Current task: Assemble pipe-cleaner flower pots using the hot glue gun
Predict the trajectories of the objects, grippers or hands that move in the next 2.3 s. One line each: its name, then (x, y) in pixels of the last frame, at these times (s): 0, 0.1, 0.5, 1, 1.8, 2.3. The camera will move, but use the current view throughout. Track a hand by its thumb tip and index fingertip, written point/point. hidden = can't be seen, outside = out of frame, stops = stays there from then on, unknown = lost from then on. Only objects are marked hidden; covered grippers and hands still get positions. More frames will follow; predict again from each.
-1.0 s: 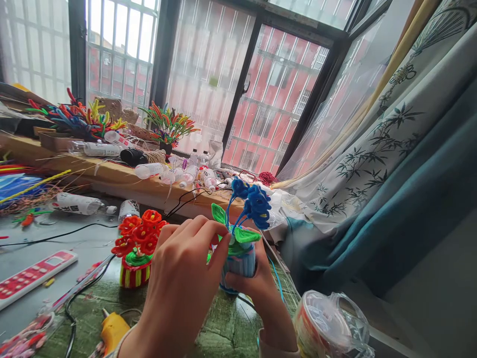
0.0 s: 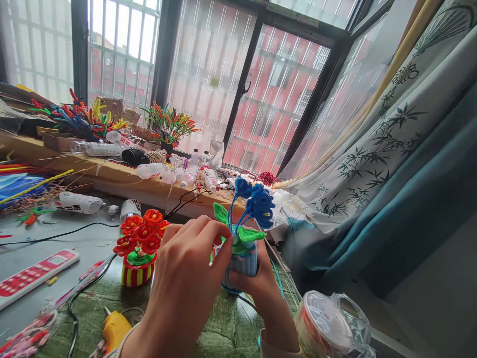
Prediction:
right hand: (225, 279)/(242, 237) (224, 278)/(242, 237) (221, 279)/(240, 236) (224, 279)/(241, 237) (234, 277)/(234, 236) (242, 270)/(240, 234)

